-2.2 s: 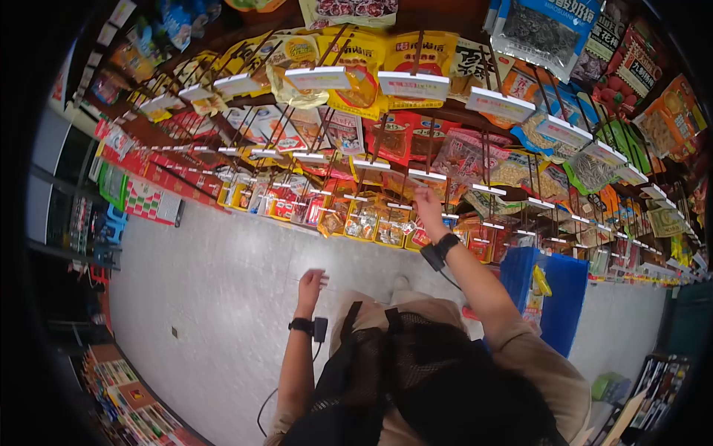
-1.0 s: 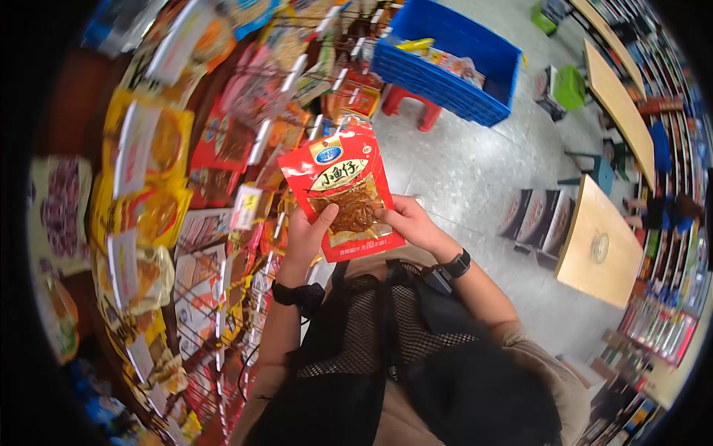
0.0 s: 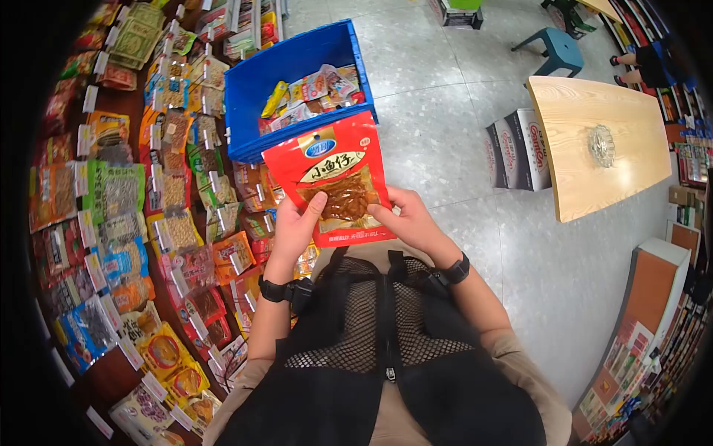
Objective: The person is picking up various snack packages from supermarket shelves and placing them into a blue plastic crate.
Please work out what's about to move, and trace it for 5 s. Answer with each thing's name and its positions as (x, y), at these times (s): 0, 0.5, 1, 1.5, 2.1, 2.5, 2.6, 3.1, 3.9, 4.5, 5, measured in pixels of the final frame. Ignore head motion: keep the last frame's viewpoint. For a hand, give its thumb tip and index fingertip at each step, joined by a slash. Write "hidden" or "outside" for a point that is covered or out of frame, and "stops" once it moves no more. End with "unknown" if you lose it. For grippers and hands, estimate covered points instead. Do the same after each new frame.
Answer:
red dried fish snack packet: (332, 184) (382, 110) (329, 111) (322, 103) stops
left hand: (323, 193)/(323, 180) (354, 96)/(360, 88) (317, 96)/(303, 103) (354, 44)/(348, 50) (370, 6)/(373, 10) outside outside outside outside outside outside
right hand: (374, 207)/(365, 194) (409, 97)/(410, 88) (355, 56)/(352, 53) outside outside outside outside outside outside outside outside

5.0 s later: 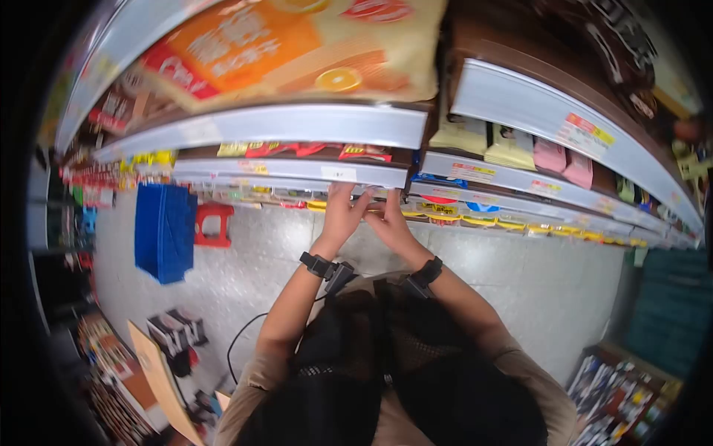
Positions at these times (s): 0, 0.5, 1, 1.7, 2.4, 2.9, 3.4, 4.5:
pink spouted jelly pouch: hidden (286, 228) (191, 295) (168, 326) (136, 274) (144, 270) (142, 263) hidden
left hand: (366, 194)/(364, 183) (272, 237)/(277, 228) (187, 305)/(188, 295) (171, 329)/(174, 326) (135, 280)/(139, 281) (145, 273)/(149, 276) (139, 282)/(142, 284) (137, 320)/(138, 322)
right hand: (365, 214)/(381, 181) (302, 259)/(303, 245) (200, 307)/(205, 308) (168, 322)/(174, 321) (137, 276)/(143, 278) (144, 271)/(148, 273) (153, 283)/(156, 285) (106, 332)/(107, 331)

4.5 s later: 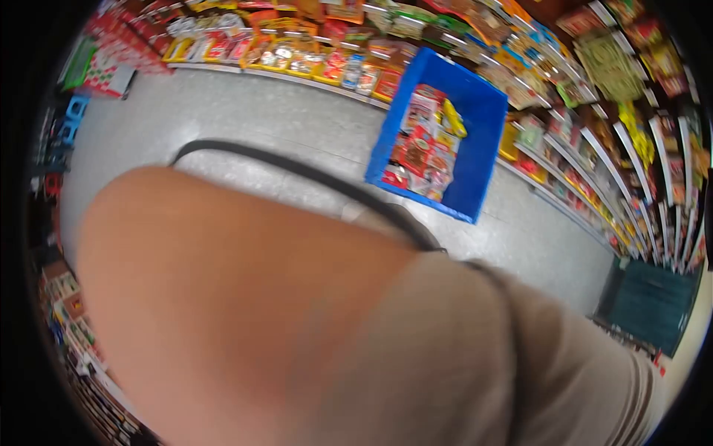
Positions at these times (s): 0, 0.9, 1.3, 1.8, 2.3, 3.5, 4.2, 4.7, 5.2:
pink and clear snack bag: hidden outside outside outside (338, 21) (408, 104) (425, 112) stops
left hand: (286, 301)/(289, 304) (218, 114)/(220, 117) outside outside outside (445, 51)/(440, 56) (418, 62)/(420, 57) (358, 64)/(357, 67) (428, 189)/(422, 190)
right hand: (282, 376)/(277, 370) (362, 11)/(364, 10) outside outside (336, 1)/(346, 4) (411, 88)/(427, 106) (424, 127)/(425, 134) (313, 264)/(310, 261) (329, 311)/(327, 306)

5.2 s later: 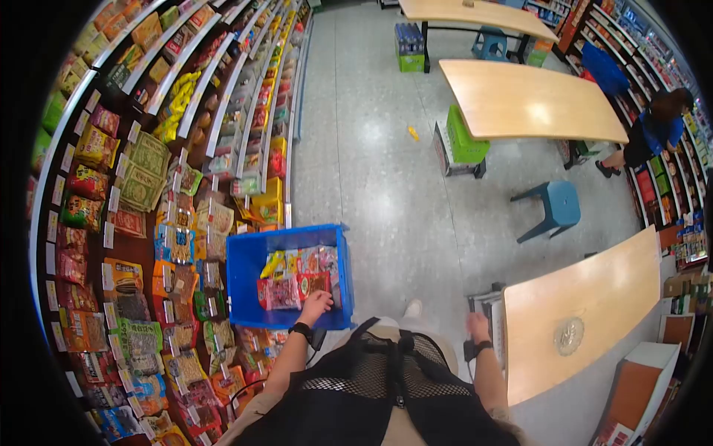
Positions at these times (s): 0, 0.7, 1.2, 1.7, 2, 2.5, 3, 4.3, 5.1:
small red snack packet: hidden hidden hidden hidden hidden hidden (220, 33) (244, 58) (286, 104)
left hand: (326, 295)/(330, 297) (287, 256)/(282, 259) (314, 212)/(318, 213) (310, 204)/(310, 206) (272, 98)/(275, 101) (245, 52)/(242, 53) (227, 34)/(219, 36) (242, 48)/(240, 52) (294, 89)/(296, 94)
right hand: (471, 314)/(468, 317) (459, 245)/(462, 245) (411, 134)/(413, 140) (376, 99)/(378, 102) (318, 64)/(319, 68) (280, 35)/(280, 37) (240, 25)/(236, 24) (244, 51)/(241, 56) (263, 95)/(268, 98)

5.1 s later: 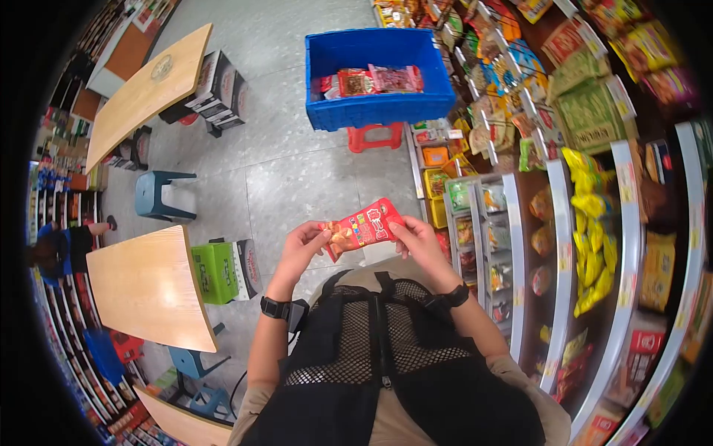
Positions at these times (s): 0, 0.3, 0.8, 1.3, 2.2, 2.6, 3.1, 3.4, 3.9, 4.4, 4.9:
small red snack packet: (361, 229) (339, 141) (340, 93) (320, 76) hidden hidden hidden hidden hidden hidden hidden
left hand: (328, 232)/(330, 230) (311, 140)/(311, 142) (327, 88)/(324, 91) (213, 184)/(212, 186) (225, 62)/(227, 65) (233, 32)/(234, 35) outside outside outside outside outside
right hand: (395, 226)/(389, 228) (374, 138)/(375, 135) (338, 86)/(346, 88) (332, 86)/(334, 90) (331, 19)/(331, 25) (350, 2)/(350, 7) outside outside outside outside outside

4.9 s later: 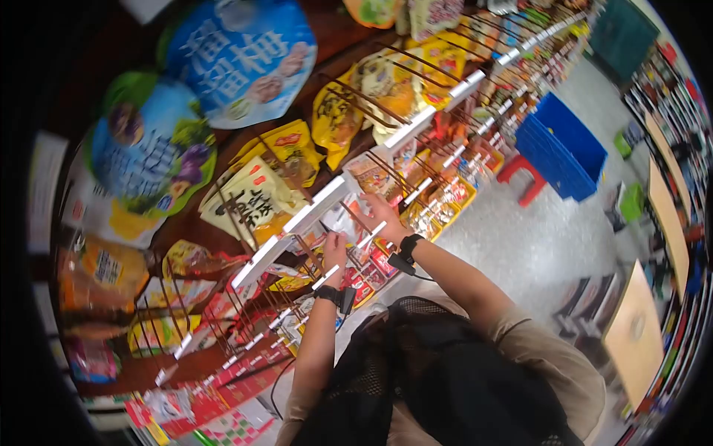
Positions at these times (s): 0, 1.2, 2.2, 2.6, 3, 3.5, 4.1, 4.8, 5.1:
white and orange fish fillet packet: (349, 215) (562, 226) (570, 177) (568, 174) (564, 157) (564, 157) hidden hidden hidden
left hand: (344, 236)/(342, 234) (591, 236)/(588, 230) (590, 155)/(589, 161) (588, 157)/(584, 157) (585, 168)/(580, 164) (606, 147)/(604, 147) (601, 120)/(601, 123) (587, 85)/(586, 87) (594, 68)/(594, 69)
right hand: (356, 213)/(363, 195) (599, 230)/(594, 225) (600, 166)/(598, 169) (603, 166)/(600, 169) (638, 210)/(634, 211) (646, 179)/(644, 181) (641, 190)/(640, 192) (629, 115)/(628, 115) (619, 81)/(618, 81)

